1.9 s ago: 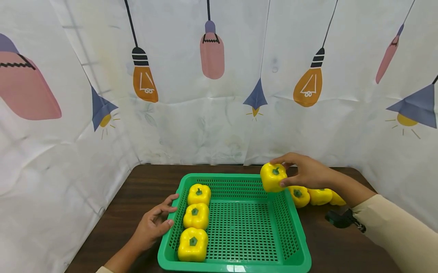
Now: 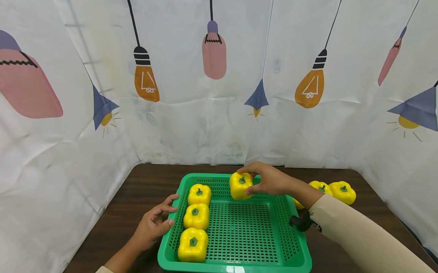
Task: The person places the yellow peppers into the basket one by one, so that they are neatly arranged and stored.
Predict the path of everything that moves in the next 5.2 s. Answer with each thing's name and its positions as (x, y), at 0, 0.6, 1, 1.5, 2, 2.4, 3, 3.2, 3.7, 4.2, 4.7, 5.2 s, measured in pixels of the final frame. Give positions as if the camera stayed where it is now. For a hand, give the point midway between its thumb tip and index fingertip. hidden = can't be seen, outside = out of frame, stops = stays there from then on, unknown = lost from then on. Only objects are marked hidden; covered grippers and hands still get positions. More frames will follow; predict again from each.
yellow bell pepper: (241, 186) (234, 190) (229, 193) (225, 194) (223, 196) stops
right hand: (235, 186) (228, 190) (223, 193) (219, 194) (216, 196) (215, 198) (216, 199) (217, 198) (227, 187) (243, 183) (261, 182) (277, 180)

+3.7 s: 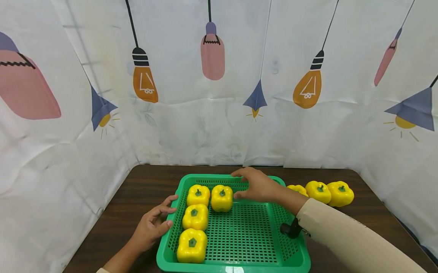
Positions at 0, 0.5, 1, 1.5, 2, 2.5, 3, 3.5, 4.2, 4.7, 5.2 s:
right hand: (226, 188) (242, 183) (259, 183) (276, 180) (290, 180) (304, 177) (315, 180) (325, 184) (330, 189) (331, 191) (333, 193)

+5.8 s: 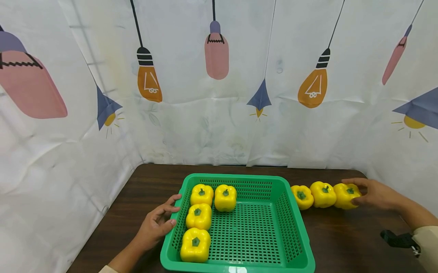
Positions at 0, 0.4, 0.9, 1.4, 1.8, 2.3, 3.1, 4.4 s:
yellow bell pepper: (347, 196) (350, 192) (352, 185) (347, 182) (337, 181) (324, 181) (302, 184) (279, 195)
right hand: (343, 194) (346, 190) (347, 182) (343, 178) (333, 178) (319, 178) (296, 181) (269, 196)

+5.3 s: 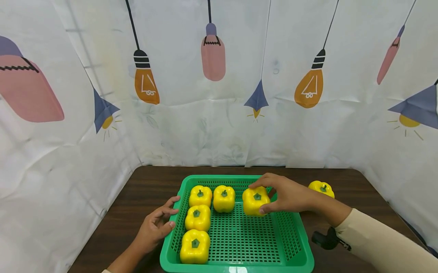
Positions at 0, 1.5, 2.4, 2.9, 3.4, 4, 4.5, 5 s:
yellow bell pepper: (256, 202) (234, 210) (226, 216) (225, 217) stops
right hand: (247, 202) (225, 211) (216, 217) (215, 218) (214, 221) (218, 214) (231, 204) (247, 197)

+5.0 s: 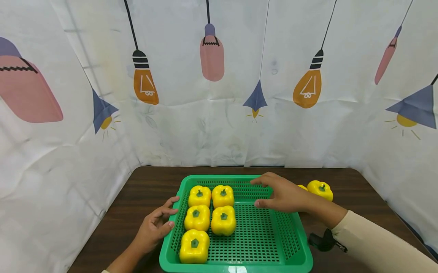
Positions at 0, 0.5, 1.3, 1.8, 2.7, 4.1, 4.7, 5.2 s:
right hand: (246, 196) (264, 190) (292, 186) (304, 189) (314, 191) (323, 190) (326, 187) (321, 188)

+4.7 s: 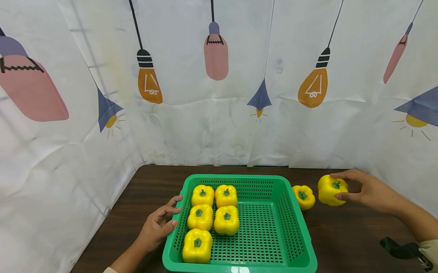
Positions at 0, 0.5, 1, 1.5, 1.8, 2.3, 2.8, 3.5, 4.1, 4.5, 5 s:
yellow bell pepper: (332, 190) (328, 190) (320, 189) (308, 191) (301, 193) (289, 201) (278, 211) (262, 224) (253, 232) (247, 237) (240, 242)
right hand: (331, 188) (327, 189) (318, 190) (307, 191) (299, 194) (286, 202) (273, 214) (257, 228) (247, 237) (240, 241) (233, 244)

